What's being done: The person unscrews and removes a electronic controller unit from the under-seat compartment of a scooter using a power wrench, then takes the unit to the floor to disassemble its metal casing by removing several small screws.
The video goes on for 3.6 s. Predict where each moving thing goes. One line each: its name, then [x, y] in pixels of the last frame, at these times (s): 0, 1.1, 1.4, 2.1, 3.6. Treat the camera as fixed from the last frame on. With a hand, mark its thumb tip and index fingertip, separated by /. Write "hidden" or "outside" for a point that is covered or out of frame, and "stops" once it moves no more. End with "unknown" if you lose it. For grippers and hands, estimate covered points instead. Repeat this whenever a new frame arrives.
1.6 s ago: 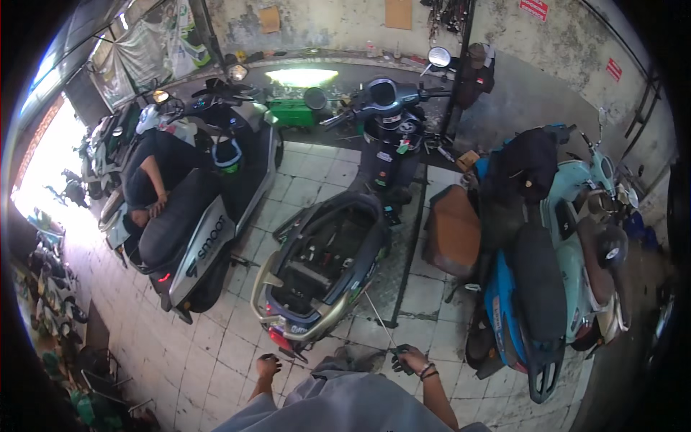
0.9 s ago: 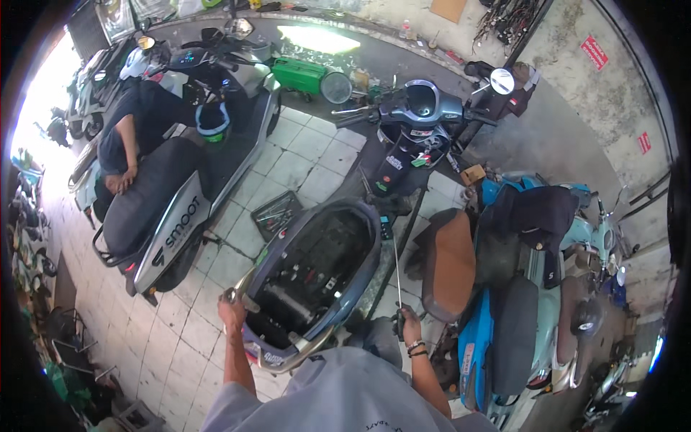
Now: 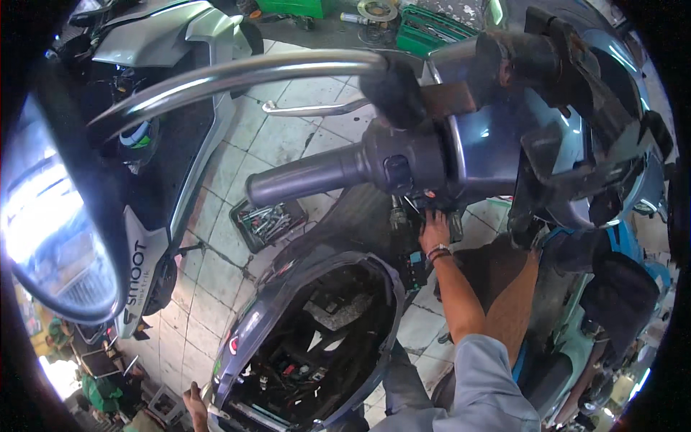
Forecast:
cordless power wrench: [416, 221] [410, 266] [390, 358] [316, 424] [246, 415]
long green-handled screwdriver: [416, 207] [386, 190] [386, 190] hidden hidden
left hand: [191, 386]/[199, 399] [190, 384]/[198, 393] [209, 394]/[205, 388] [257, 416]/[268, 408] [241, 383]/[249, 369]
right hand: [422, 224]/[423, 206] [431, 277]/[427, 249] [420, 370]/[413, 331] outside/[317, 426] [260, 431]/[246, 416]

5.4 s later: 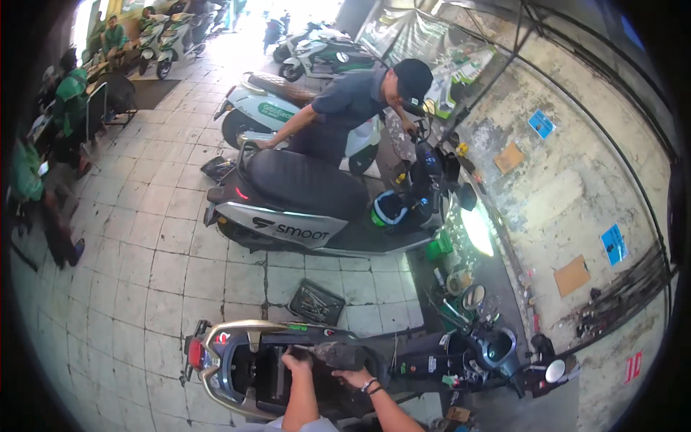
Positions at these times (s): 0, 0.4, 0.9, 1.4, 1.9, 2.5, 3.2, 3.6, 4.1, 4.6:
cordless power wrench: [339, 356] [341, 355] [341, 358] [337, 366] [361, 392] [360, 419] [341, 415] [317, 412] [322, 400] [320, 398]
left hand: [290, 342]/[294, 334] [289, 337]/[294, 329] [292, 334]/[297, 326] [291, 341]/[297, 334] [296, 357]/[300, 358] [304, 391]/[307, 392] [303, 411]/[304, 411] [292, 395]/[298, 397] [298, 386]/[306, 386] [287, 390]/[291, 390]
right hand: [332, 371]/[334, 365] [335, 370]/[337, 360] [334, 372]/[336, 359] [334, 378]/[335, 365] [360, 404]/[361, 390] [367, 429]/[362, 416] [348, 426]/[343, 403] [340, 413]/[320, 396] [326, 408]/[322, 395] [330, 401]/[326, 390]

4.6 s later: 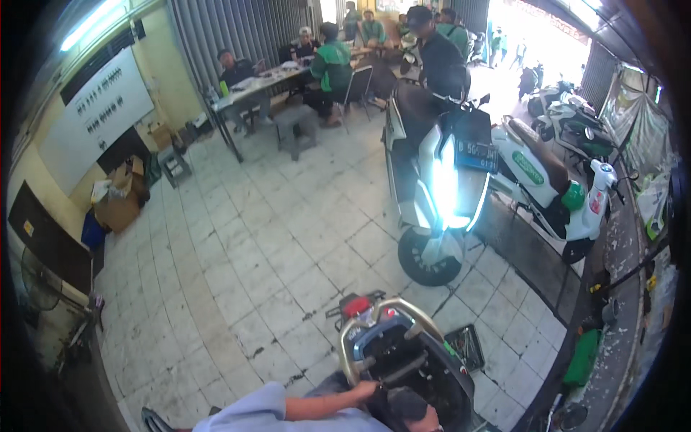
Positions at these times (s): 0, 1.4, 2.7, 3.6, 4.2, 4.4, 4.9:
cordless power wrench: [403, 406] [405, 422] outside outside outside outside outside
black electronic controller unit: [402, 366] [402, 366] [402, 366] [402, 366] [402, 366] [402, 354] [420, 362]
left hand: [385, 382]/[385, 385] [374, 389]/[394, 391] [381, 383]/[392, 381] [349, 352]/[345, 356] [393, 360]/[382, 351] [399, 368]/[379, 348] [403, 371]/[395, 353]
right hand: [406, 414]/[413, 405] outside/[396, 426] outside outside outside outside outside

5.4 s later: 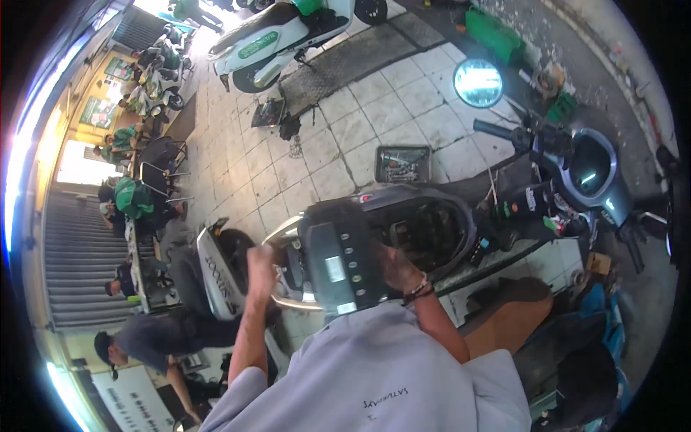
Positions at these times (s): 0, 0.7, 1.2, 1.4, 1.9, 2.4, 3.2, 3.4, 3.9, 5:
black electronic controller unit: [342, 257] [411, 322] [306, 309] [288, 283] [239, 205] [230, 156] [316, 89] [322, 85] [364, 106] [392, 115]
left hand: [269, 245]/[281, 249] [251, 266]/[259, 269] [249, 258]/[255, 261] [248, 258]/[254, 258] [218, 252]/[221, 254] [243, 142]/[255, 146] [330, 54]/[343, 73] [342, 54]/[350, 80] [392, 76]/[396, 96] [421, 106]/[416, 120]
right hand: [390, 252]/[367, 240] [421, 329]/[423, 320] [310, 315]/[316, 305] [291, 288]/[297, 281] [240, 208]/[247, 206] [225, 161]/[241, 157] [333, 84]/[336, 70] [345, 83]/[355, 70] [382, 189]/[382, 184] [400, 221]/[399, 228]

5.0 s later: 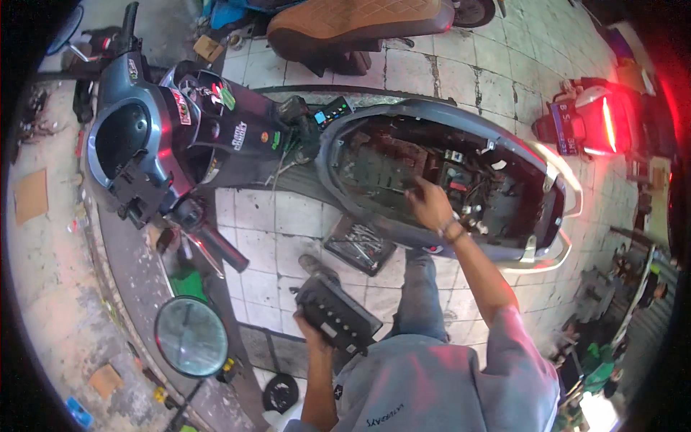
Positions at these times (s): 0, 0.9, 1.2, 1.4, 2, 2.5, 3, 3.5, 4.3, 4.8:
cordless power wrench: [299, 124] [299, 124] [299, 124] [299, 124] [299, 124] [299, 124] [308, 128] [308, 118] [324, 238] [321, 308]
black electronic controller unit: [337, 315] [325, 298] [322, 303] [312, 285] [308, 251] [311, 254] stops
short green-handled screwdriver: hidden [290, 164] [290, 164] [290, 164] [290, 164] [320, 241] [350, 308] [373, 337] stops
left hand: [298, 305]/[315, 292] [275, 303]/[270, 296] [189, 316]/[191, 311] [183, 292]/[181, 293] [271, 187]/[270, 186] [302, 242]/[311, 233] [311, 164]/[301, 147] [307, 152]/[303, 138] [294, 257]/[300, 239] [312, 257]/[327, 253]
right hand: [408, 196]/[412, 189] [331, 295]/[325, 308] [326, 301]/[323, 311] [314, 285]/[321, 292] [308, 257]/[318, 250] [312, 256]/[333, 246] [341, 299]/[344, 299] [361, 297]/[367, 302] [312, 266]/[328, 264] [309, 304]/[315, 303]

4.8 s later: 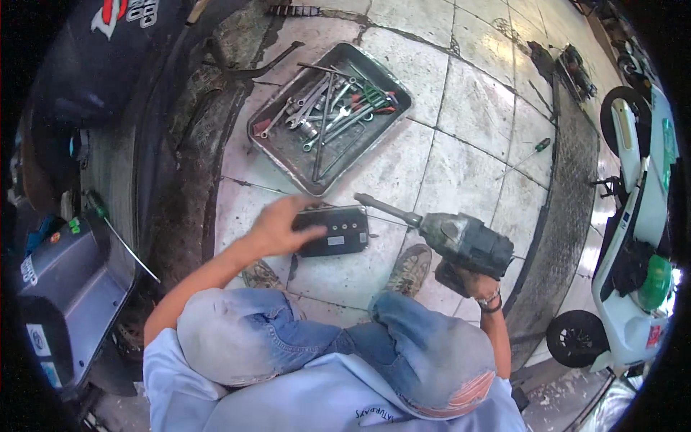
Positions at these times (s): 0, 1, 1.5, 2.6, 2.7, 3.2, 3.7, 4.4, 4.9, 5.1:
cordless power wrench: [464, 243] [438, 241] [421, 236] [396, 233] [391, 230] [357, 224] [373, 231] [293, 243] [296, 243] [304, 247]
black electronic controller unit: [331, 231] [317, 244] [296, 238] [251, 226] [247, 224] [282, 228] [296, 232] stops
left hand: [320, 233]/[320, 192] [324, 273]/[332, 228] [295, 253]/[280, 207] [240, 233]/[236, 215] [232, 224]/[227, 209] [277, 223]/[261, 199] [290, 232]/[281, 204] [303, 226]/[297, 191] stops
right hand: [447, 269]/[451, 254] [429, 263]/[430, 248] [419, 257]/[422, 239] [396, 254]/[396, 235] [391, 251]/[392, 233] [369, 243]/[366, 220] [395, 246]/[387, 229] [351, 238]/[332, 202] [342, 252]/[334, 212] [349, 255]/[338, 222]

